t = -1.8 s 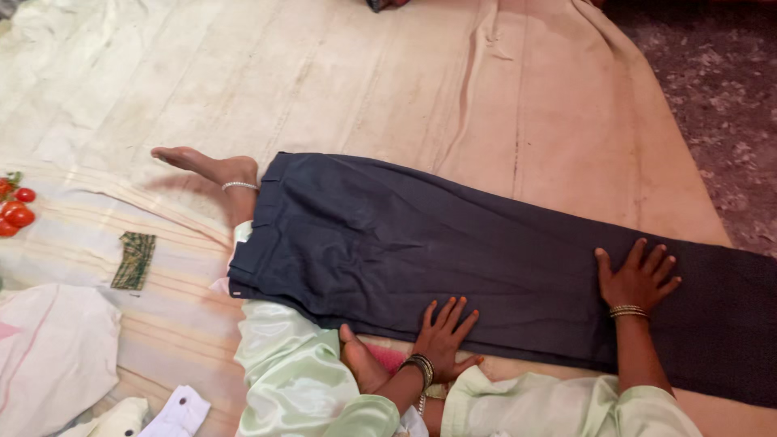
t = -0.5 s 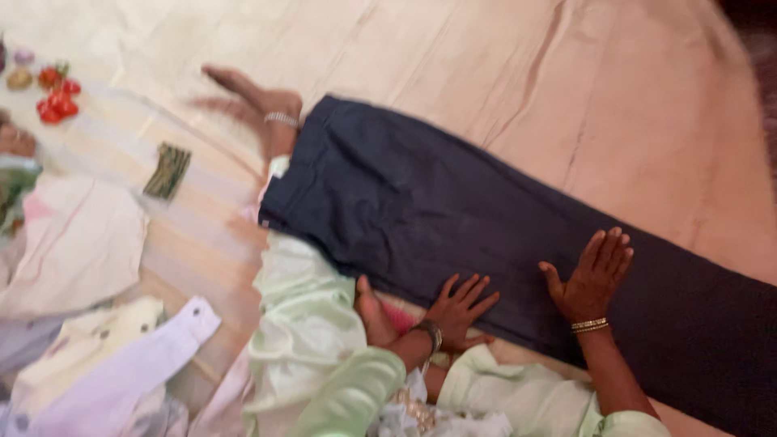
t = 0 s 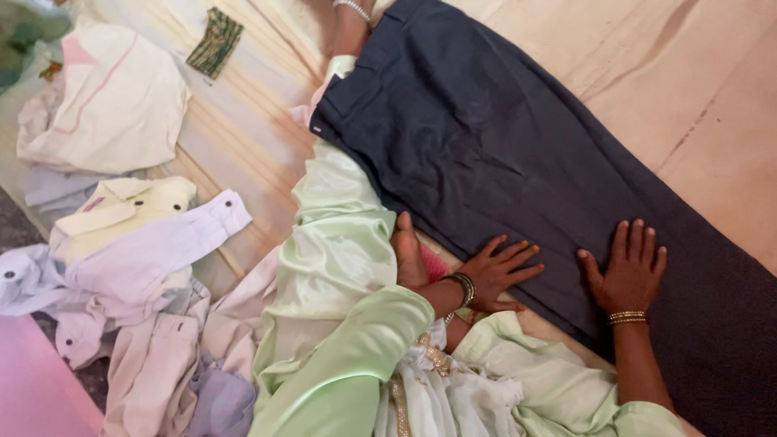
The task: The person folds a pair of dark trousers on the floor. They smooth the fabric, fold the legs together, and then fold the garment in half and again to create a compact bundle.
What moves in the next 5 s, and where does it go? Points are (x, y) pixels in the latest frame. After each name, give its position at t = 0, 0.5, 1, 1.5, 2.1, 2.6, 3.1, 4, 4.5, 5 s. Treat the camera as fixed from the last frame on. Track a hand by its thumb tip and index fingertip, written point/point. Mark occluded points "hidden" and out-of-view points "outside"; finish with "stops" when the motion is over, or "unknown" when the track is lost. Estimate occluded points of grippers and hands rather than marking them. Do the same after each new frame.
left hand: (521, 309)/(540, 266) (526, 314)/(545, 272) (525, 317)/(548, 274) (525, 317)/(547, 276) (526, 318)/(549, 276) (527, 315)/(548, 277) (377, 117)/(335, 102) (530, 234)/(534, 189) (535, 226)/(539, 183) (534, 220)/(540, 179)
right hand: (583, 251)/(628, 222) (592, 248)/(637, 244) (594, 251)/(636, 247) (593, 253)/(635, 247) (595, 254)/(637, 248) (598, 253)/(639, 248) (599, 256)/(638, 251) (573, 246)/(616, 219) (590, 216)/(648, 189) (703, 271)/(766, 259)

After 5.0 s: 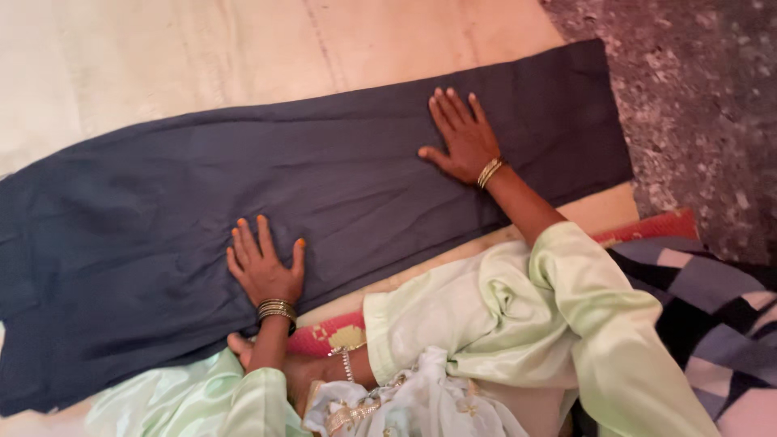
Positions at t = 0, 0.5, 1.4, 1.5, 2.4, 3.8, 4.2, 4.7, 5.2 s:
dark navy trousers: (322, 197) (322, 197) (321, 201) (325, 194) (344, 203) (287, 209) (296, 219) (294, 215) (296, 204)
left hand: (299, 241)/(259, 215) (295, 234)/(255, 210) (345, 289)/(320, 257) (350, 293)/(336, 267) (357, 300)/(350, 293) (359, 306)/(351, 296) (363, 275)/(352, 254) (321, 153)/(297, 134) (389, 175)/(362, 134)
right hand: (421, 141)/(439, 89) (434, 182)/(444, 133) (545, 201)/(548, 173) (552, 200)/(551, 183) (556, 210)/(546, 200) (377, 284)/(355, 284) (363, 175)/(338, 166) (392, 147)/(372, 127) (467, 118)/(453, 91)

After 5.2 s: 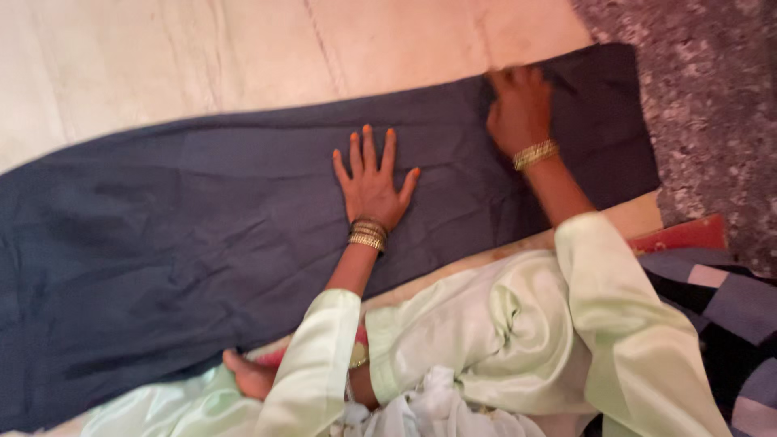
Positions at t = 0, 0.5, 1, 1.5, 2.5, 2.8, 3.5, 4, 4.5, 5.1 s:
dark navy trousers: (322, 204) (335, 200) (332, 189) (331, 187) (341, 183) (338, 185) (335, 185) (341, 183) (332, 182) (324, 201)
left hand: (417, 171)/(389, 130) (417, 168)/(391, 130) (417, 162)/(391, 125) (418, 159)/(390, 123) (416, 161)/(388, 125) (416, 162)/(389, 126) (414, 162)/(387, 126) (417, 157)/(388, 120) (408, 161)/(379, 125) (472, 205)/(464, 166)
right hand: (494, 111)/(479, 84) (584, 93)/(578, 67) (622, 49)/(625, 43) (601, 55)/(623, 29) (485, 117)/(511, 70) (600, 61)/(607, 32) (617, 31)/(614, 16) (531, 102)/(528, 91) (585, 129)/(581, 112) (501, 200)/(491, 181)

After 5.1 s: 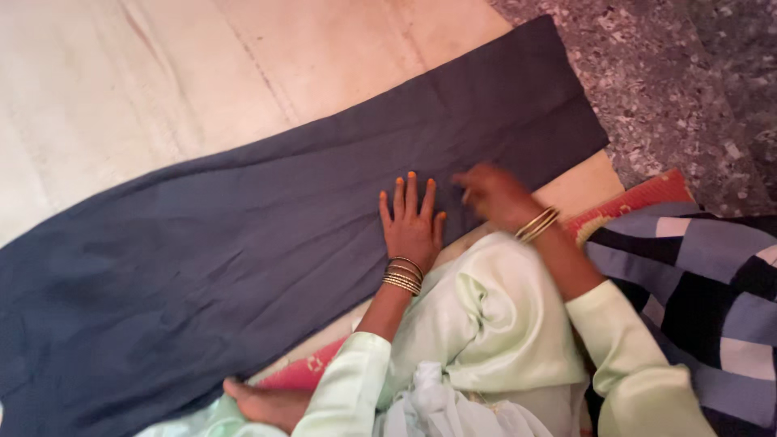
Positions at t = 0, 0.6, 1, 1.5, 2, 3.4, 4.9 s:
dark navy trousers: (297, 231) (225, 328) (199, 366) (216, 348) (217, 391) (209, 372) (254, 297)
left hand: (439, 209)/(424, 174) (275, 328)/(254, 321) (288, 387)/(279, 375) (301, 376)/(297, 360) (277, 397)/(264, 387) (188, 425)/(181, 419) (337, 319)/(337, 299)
right hand: (468, 199)/(455, 182) (396, 245)/(391, 235) (350, 338)/(325, 336) (333, 358)/(312, 355) (307, 390)/(288, 389) (248, 426)/(231, 419) (395, 264)/(392, 262)

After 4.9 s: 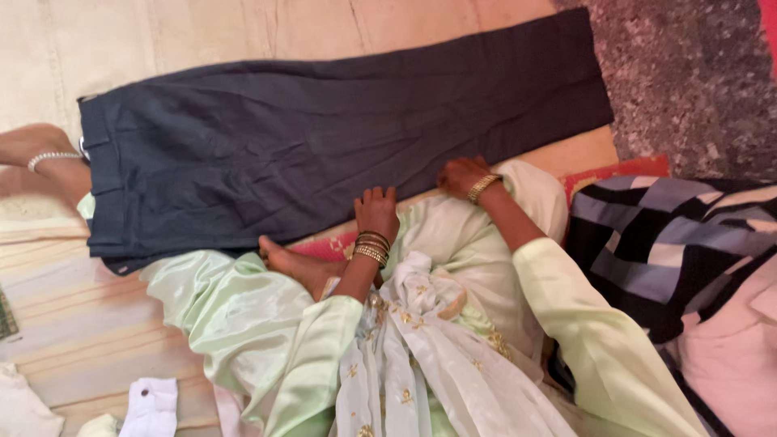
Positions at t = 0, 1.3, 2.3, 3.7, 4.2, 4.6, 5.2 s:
dark navy trousers: (358, 136) (383, 143) (353, 121) (353, 121) (353, 121) (353, 121) (352, 111)
left hand: (389, 204)/(394, 189) (460, 200)/(466, 179) (403, 145)/(383, 112) (367, 117)/(334, 93) stops
right hand: (448, 177)/(444, 178) (544, 158)/(531, 154) (432, 144)/(442, 106) (472, 93)/(488, 51) (536, 59)/(570, 26) (584, 30)/(619, 14) (623, 16)/(628, 8)

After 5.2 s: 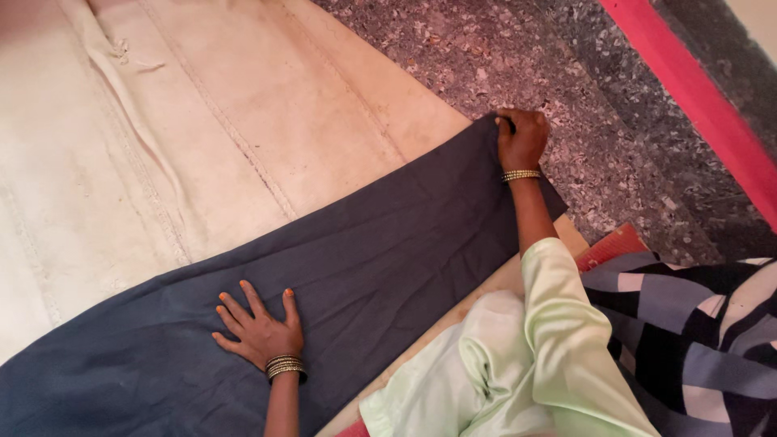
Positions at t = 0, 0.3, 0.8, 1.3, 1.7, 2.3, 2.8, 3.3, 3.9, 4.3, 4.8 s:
left hand: (287, 291)/(243, 282) (289, 292)/(246, 284) (291, 292)/(246, 282) (290, 293)/(245, 283) (287, 283)/(242, 275) (289, 286)/(246, 277) (279, 304)/(236, 285) (204, 337)/(149, 331) (264, 365)/(213, 347) (215, 364)/(164, 374) (207, 327)/(154, 329)
right hand: (499, 119)/(500, 113) (439, 159)/(452, 157) (438, 170)/(464, 130) (443, 175)/(469, 131) (466, 171)/(495, 134) (331, 255)/(337, 214) (316, 320)/(311, 277) (319, 319)/(316, 273) (320, 317)/(315, 271) stops

